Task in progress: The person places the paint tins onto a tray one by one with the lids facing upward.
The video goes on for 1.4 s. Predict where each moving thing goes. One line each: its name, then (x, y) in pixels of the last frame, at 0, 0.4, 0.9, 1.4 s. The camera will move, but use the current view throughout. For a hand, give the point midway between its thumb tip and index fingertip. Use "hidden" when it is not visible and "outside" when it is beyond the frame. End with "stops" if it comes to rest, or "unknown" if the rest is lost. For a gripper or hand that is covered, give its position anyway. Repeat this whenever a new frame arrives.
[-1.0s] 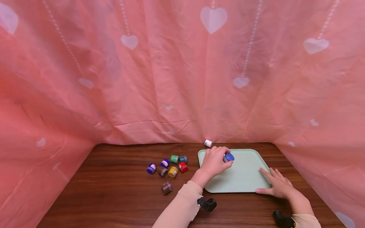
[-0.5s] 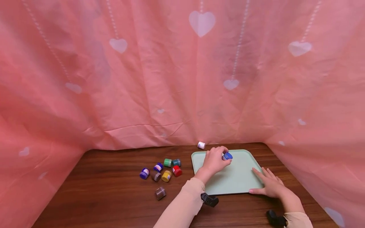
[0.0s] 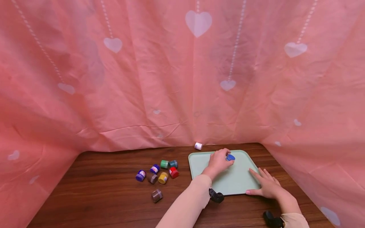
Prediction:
blue paint tin: (230, 158) (234, 157) (239, 155) (241, 155)
left hand: (235, 156) (239, 156) (243, 155) (246, 155)

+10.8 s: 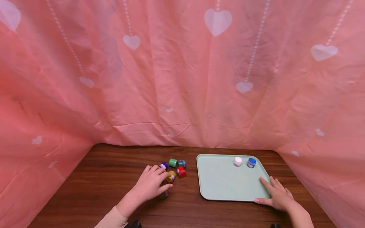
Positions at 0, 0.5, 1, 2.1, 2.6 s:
brown paint tin: (164, 194) (164, 194) (165, 193) (174, 183) hidden
left hand: (175, 182) (169, 190) (169, 194) (180, 184) unknown

